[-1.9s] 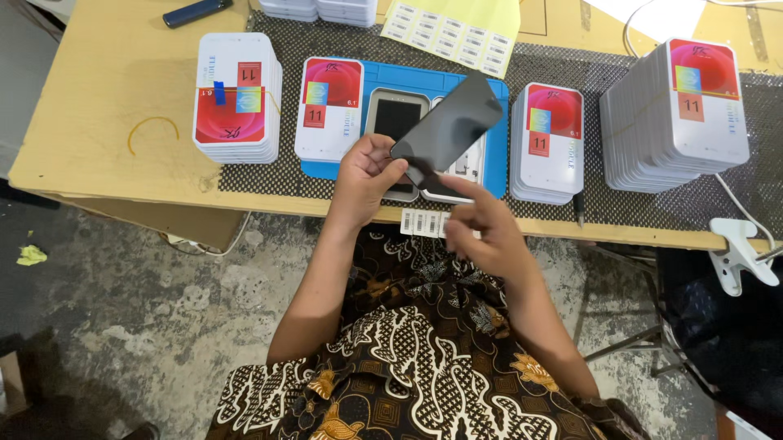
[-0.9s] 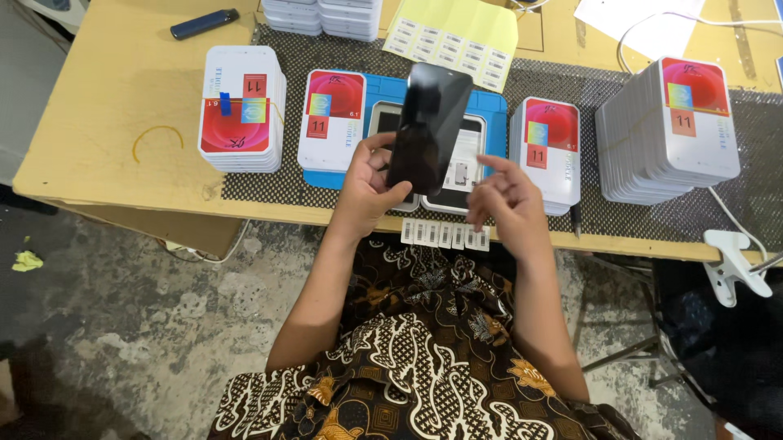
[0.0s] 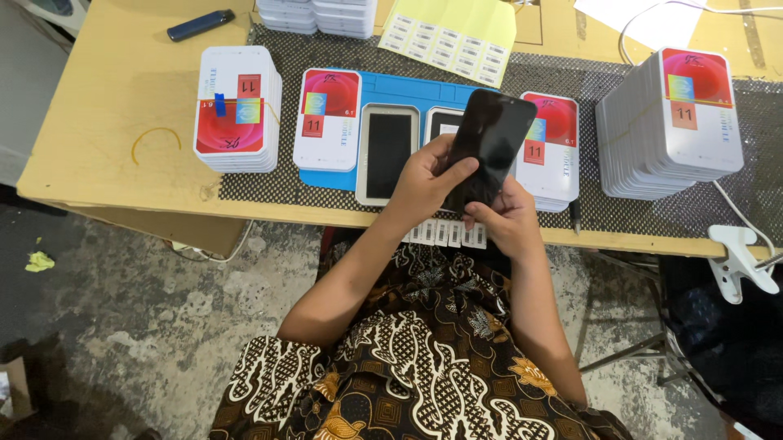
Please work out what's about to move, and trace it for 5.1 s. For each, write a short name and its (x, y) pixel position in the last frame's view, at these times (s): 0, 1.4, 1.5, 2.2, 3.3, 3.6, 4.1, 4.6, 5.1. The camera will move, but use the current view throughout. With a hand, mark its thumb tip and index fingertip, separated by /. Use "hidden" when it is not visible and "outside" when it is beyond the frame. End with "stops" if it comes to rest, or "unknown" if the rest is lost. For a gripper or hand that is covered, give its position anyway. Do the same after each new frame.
black phone screen assembly: (487, 152) (471, 151) (466, 153) (464, 155) (464, 158) (463, 159) (463, 177) (467, 174) (469, 175)
left hand: (474, 161)/(476, 142) (455, 182)/(465, 155) (449, 185)/(457, 170) (449, 183)/(457, 169) (448, 188)/(452, 152) (447, 187)/(450, 153) (464, 165)/(462, 121) (461, 143)/(472, 140) (475, 149)/(481, 124)
right hand: (468, 206)/(475, 181) (463, 185)/(469, 170) (461, 181)/(463, 171) (464, 176)/(463, 167) (484, 164)/(460, 152) (515, 163)/(464, 158) (470, 203)/(462, 184) stops

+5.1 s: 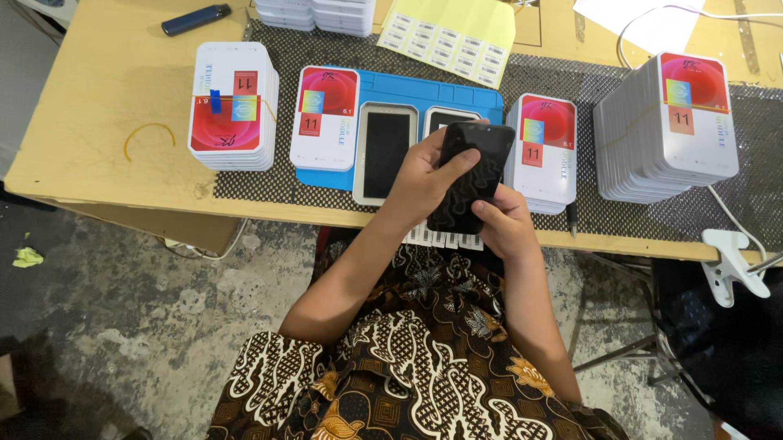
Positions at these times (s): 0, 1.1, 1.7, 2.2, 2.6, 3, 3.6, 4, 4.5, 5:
black phone screen assembly: (470, 177) (468, 181) (461, 180) (462, 182) (473, 169) (470, 174) (466, 168) (465, 165) (459, 160) (435, 136)
left hand: (476, 152)/(483, 126) (426, 126)/(474, 127) (456, 130)/(464, 115) (449, 142)/(457, 136) (449, 211)/(454, 183) (446, 217)/(452, 188) (444, 214)/(448, 186) (442, 208)/(446, 180) (441, 202)/(443, 174) (429, 182)/(422, 151)
right hand: (475, 204)/(467, 186) (475, 207)/(468, 189) (470, 205)/(464, 188) (471, 209)/(467, 194) (477, 197)/(475, 179) (499, 145)/(490, 137) (498, 169)/(473, 146) (483, 183)/(473, 170) (502, 174)/(468, 157) (465, 194)/(453, 187)

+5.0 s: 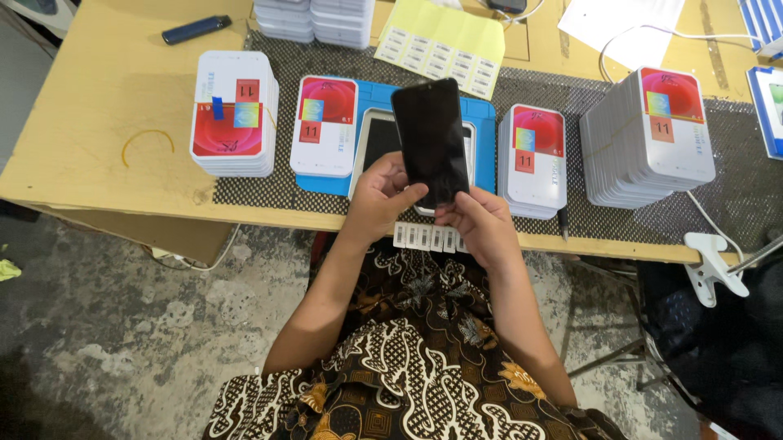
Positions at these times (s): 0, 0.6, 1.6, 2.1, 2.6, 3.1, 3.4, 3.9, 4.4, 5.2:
black phone screen assembly: (432, 143) (453, 162) (455, 165) (455, 166) (453, 167) (453, 165) (453, 164) (455, 165) (456, 160) (422, 163)
left hand: (427, 187)/(420, 156) (439, 202)/(438, 175) (437, 204)/(440, 175) (437, 201)/(440, 174) (437, 204)/(439, 176) (435, 205)/(438, 175) (434, 204)/(437, 175) (437, 203)/(440, 176) (442, 207)/(435, 148) (419, 180)/(437, 171)
right hand: (461, 199)/(449, 192) (462, 205)/(454, 187) (464, 209)/(457, 188) (463, 209)/(456, 188) (462, 210)/(456, 188) (463, 209)/(457, 188) (463, 210)/(457, 189) (464, 212)/(457, 191) (451, 213)/(458, 181) (435, 229)/(435, 196)

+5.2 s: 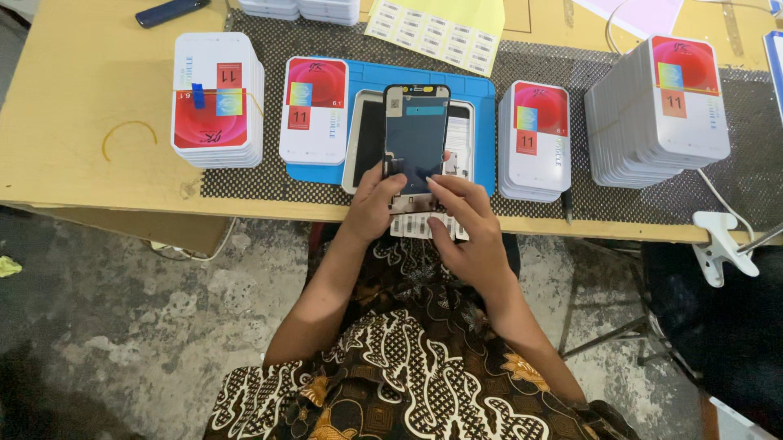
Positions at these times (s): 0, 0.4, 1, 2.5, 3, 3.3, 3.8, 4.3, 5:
black phone screen assembly: (416, 147) (419, 150) (412, 142) (423, 154) (423, 152) (423, 151) (423, 155) (428, 157) (432, 169)
left hand: (412, 166)/(432, 156) (400, 173)/(416, 173) (423, 199)/(432, 146) (416, 233)/(441, 153) (407, 202)/(433, 149) (406, 207)/(435, 147) (393, 214)/(416, 173) (398, 182)/(424, 164) (395, 183)/(420, 185)
right hand: (432, 216)/(430, 182) (439, 214)/(433, 187) (432, 206)/(438, 176) (452, 200)/(464, 168) (448, 198)/(465, 167) (448, 197)/(464, 166) (451, 188)/(466, 159) (457, 175)/(458, 156) (461, 170)/(460, 161)

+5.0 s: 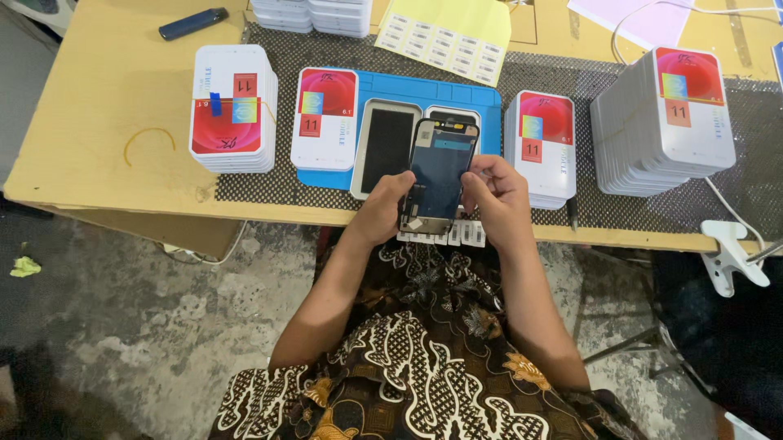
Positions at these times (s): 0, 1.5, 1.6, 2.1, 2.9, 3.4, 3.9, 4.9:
small white barcode sticker: hidden (479, 234) (479, 234) (479, 234) (479, 234) (479, 234) (479, 234) (489, 210)
left hand: (402, 188)/(426, 190) (433, 214)/(442, 203) (434, 214)/(442, 204) (436, 214)/(440, 207) (439, 210)/(443, 205) (432, 203)/(436, 185) (435, 192)/(441, 182) (440, 204)/(442, 189)
right hand: (466, 176)/(465, 167) (494, 167)/(492, 148) (494, 167)/(492, 148) (493, 163)/(491, 149) (467, 159)/(472, 158) (448, 191)/(456, 193) (495, 232)/(494, 218) (490, 226)/(495, 203)

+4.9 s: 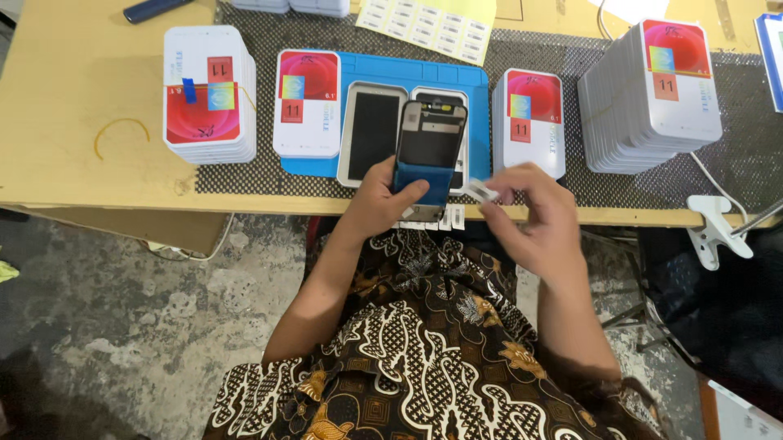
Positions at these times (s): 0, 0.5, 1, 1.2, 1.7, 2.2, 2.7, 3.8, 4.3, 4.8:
small white barcode sticker: (480, 191) (430, 157) (432, 154) (430, 156) (434, 164) (432, 162) (434, 159) (425, 150) stops
black and clear pen: (563, 191) (563, 191) (563, 191) (563, 191) (563, 191) (563, 191) (569, 191) (552, 186) (538, 183) (527, 188)
left hand: (429, 187)/(431, 171) (427, 184)/(428, 189) (427, 185)/(428, 189) (428, 181)/(433, 186) (436, 188)/(434, 191) (439, 187)/(436, 191) (439, 185)/(440, 187) (426, 176)/(434, 170) (425, 182)/(434, 175) (423, 183)/(432, 182)
right hand: (481, 207)/(486, 183) (430, 158)/(436, 143) (428, 152)/(446, 133) (446, 152)/(491, 120) (438, 166)/(498, 97) (577, 190)/(581, 192) (560, 211)/(575, 192) (487, 192)/(513, 180) (456, 164)/(467, 164) (443, 162)/(454, 168)

